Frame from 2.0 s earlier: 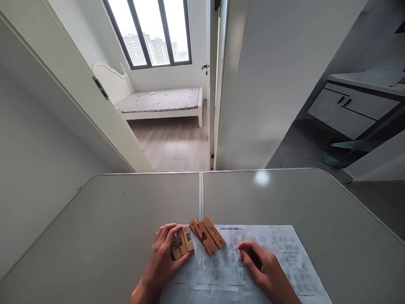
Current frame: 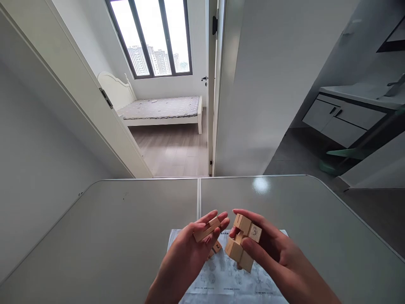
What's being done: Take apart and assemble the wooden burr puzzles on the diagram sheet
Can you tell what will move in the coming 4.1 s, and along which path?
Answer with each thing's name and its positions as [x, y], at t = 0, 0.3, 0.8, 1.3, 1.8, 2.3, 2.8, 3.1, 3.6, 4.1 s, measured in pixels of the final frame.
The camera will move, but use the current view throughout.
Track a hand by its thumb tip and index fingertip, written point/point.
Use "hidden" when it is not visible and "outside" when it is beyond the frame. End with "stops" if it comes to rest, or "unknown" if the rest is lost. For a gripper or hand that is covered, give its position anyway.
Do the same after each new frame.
light wooden notched bar marked 1: [238, 238] [240, 236] [245, 228] [239, 229] [243, 227] [232, 223] [232, 225] [253, 223] [237, 236] [231, 239]
light wooden notched bar marked 2: [207, 229] [215, 234] [223, 235] [219, 227] [218, 225] [226, 281] [229, 286] [202, 263] [196, 255] [202, 260]
light wooden notched bar marked 3: [250, 247] [255, 246] [257, 243] [269, 253] [269, 252] [252, 254] [245, 258] [226, 239] [220, 228] [220, 223]
left hand: [206, 221]/[218, 214] [211, 228]/[222, 220] [221, 227]/[235, 229] [217, 231]/[222, 215] [213, 232]/[220, 212] [234, 248]/[226, 267] [244, 258]/[238, 282] [215, 239]/[227, 268] [210, 232]/[214, 257] [212, 232]/[221, 254]
right hand: [242, 232]/[234, 216] [250, 228]/[241, 222] [252, 213]/[242, 226] [247, 217]/[249, 238] [249, 212]/[249, 231] [240, 216]/[239, 220] [244, 222]/[240, 219] [265, 216]/[256, 217] [249, 225]/[237, 220] [240, 230]/[232, 222]

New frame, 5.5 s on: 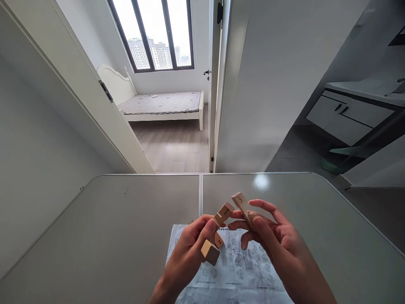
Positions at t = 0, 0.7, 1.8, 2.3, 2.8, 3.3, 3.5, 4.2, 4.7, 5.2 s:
light wooden notched bar marked 1: [218, 221] [223, 217] [217, 215] [218, 216] [218, 217] [219, 217] [220, 218] [228, 229] [236, 236] [226, 226]
light wooden notched bar marked 2: [209, 252] [216, 254] [215, 253] [214, 256] [215, 256] [215, 255] [214, 257] [215, 269] [222, 279] [215, 267]
light wooden notched bar marked 3: [245, 211] [226, 221] [218, 221] [218, 226] [223, 219] [221, 220] [218, 222] [221, 233] [224, 240] [220, 230]
left hand: [215, 218]/[224, 233] [219, 221]/[227, 233] [215, 221]/[220, 236] [217, 224]/[217, 239] [218, 222]/[222, 235] [220, 222]/[221, 238] [220, 225]/[216, 241] [221, 242]/[209, 256] [222, 254]/[208, 263] [218, 237]/[211, 252]
right hand: [256, 212]/[248, 205] [234, 229]/[228, 220] [234, 234]/[225, 231] [229, 228]/[223, 236] [234, 226]/[233, 231] [231, 229]/[231, 231] [228, 231]/[228, 234] [225, 239]/[227, 239] [229, 240]/[233, 249] [229, 232]/[225, 240]

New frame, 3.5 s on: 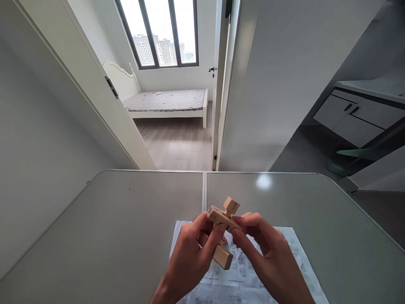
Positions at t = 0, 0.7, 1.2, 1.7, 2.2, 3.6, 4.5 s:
light wooden notched bar marked 1: [225, 216] [233, 227] [241, 234] [232, 224] [231, 220] [206, 199] [223, 241]
light wooden notched bar marked 2: [219, 254] [219, 266] [226, 276] [219, 264] [219, 258] [224, 246] [238, 233]
light wooden notched bar marked 3: [223, 220] [225, 231] [228, 238] [225, 228] [224, 223] [201, 204] [218, 224]
left hand: [225, 223]/[221, 239] [225, 240]/[214, 253] [226, 252]/[213, 260] [222, 234]/[215, 249] [223, 229]/[217, 246] [202, 211]/[205, 215] [213, 218]/[225, 219]
right hand: [234, 229]/[233, 232] [231, 237]/[232, 236] [235, 238]/[238, 247] [234, 230]/[230, 238] [231, 232]/[238, 241] [235, 239]/[233, 255] [245, 220]/[232, 223]

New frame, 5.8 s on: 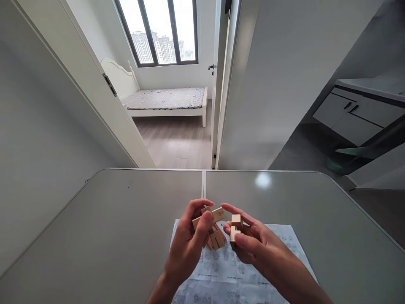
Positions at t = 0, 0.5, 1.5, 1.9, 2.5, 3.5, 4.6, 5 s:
light wooden notched bar marked 1: [215, 231] [214, 231] [228, 240] [226, 239] [224, 247] [282, 237] [286, 239] [286, 239]
light wooden notched bar marked 2: [236, 231] [233, 235] [233, 240] [228, 237] [224, 245] [282, 237] [286, 239] [286, 239]
light wooden notched bar marked 3: [209, 219] [214, 220] [221, 232] [219, 229] [217, 241] [282, 237] [286, 239] [286, 239]
brown wooden slat with notched slot: hidden hidden hidden hidden hidden [207, 232] [211, 269] [202, 287]
brown wooden slat with oval slot, marked 2: [214, 226] [214, 226] [214, 226] [214, 226] [214, 226] [214, 226] [220, 263] [214, 280]
left hand: [209, 210]/[212, 211] [211, 212]/[216, 213] [225, 252]/[231, 218] [230, 261]/[229, 220] [233, 274]/[232, 222] [214, 248]/[204, 215] [215, 280]/[216, 245] outside/[206, 260]
right hand: [234, 229]/[224, 207] [232, 236]/[218, 218] [224, 226]/[230, 249] [232, 225]/[227, 252] [229, 233]/[241, 262] [286, 238]/[292, 261] unknown

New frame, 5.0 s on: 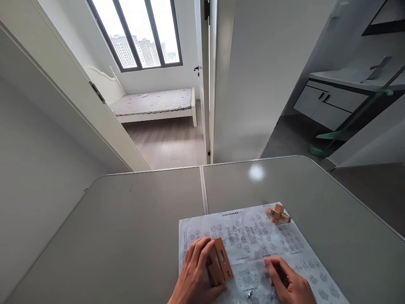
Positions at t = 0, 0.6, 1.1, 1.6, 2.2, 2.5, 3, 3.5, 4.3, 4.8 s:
brown wooden slat with notched slot: hidden [199, 271] [195, 273] [190, 272] [186, 270] [190, 274] [228, 290] [228, 292] [224, 287] [225, 286]
brown wooden slat with oval slot, marked 2: [223, 259] [223, 258] [223, 258] [226, 258] [228, 256] [237, 273] [243, 280] [242, 281] [234, 285] [225, 303]
left hand: [216, 285]/[214, 243] [202, 282]/[192, 251] [193, 281]/[191, 257] [195, 271]/[188, 272] [192, 271]/[184, 274] [193, 280]/[196, 288] [230, 303]/outside outside/[230, 303] [214, 298]/[217, 291] [214, 301]/[213, 297]
right hand: [266, 262]/[265, 273] [266, 261]/[266, 271] [237, 267]/[237, 268] [229, 265]/[232, 265] [233, 264]/[236, 274] [239, 283]/[240, 293] [247, 293]/[240, 290] [250, 297]/[239, 273] outside/[237, 283] outside/[224, 300]

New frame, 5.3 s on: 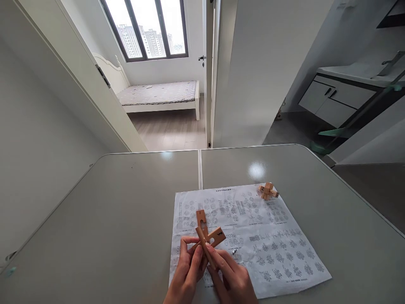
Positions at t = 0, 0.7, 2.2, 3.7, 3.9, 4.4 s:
brown wooden slat with notched slot: [211, 241] [201, 234] [197, 253] [195, 263] stops
brown wooden slat with notched slot: [202, 226] [202, 226] [204, 229] [192, 247] stops
brown wooden slat with oval slot, marked 2: [209, 258] [198, 240] [186, 247] [193, 246] stops
left hand: [200, 248]/[200, 248] [192, 241]/[192, 242] [185, 231]/[187, 240] [187, 236]/[188, 245] stops
right hand: [214, 266]/[207, 245] [214, 265]/[213, 241] [218, 229]/[223, 246] [203, 235]/[208, 257] [202, 237]/[206, 257] [203, 238]/[205, 257]

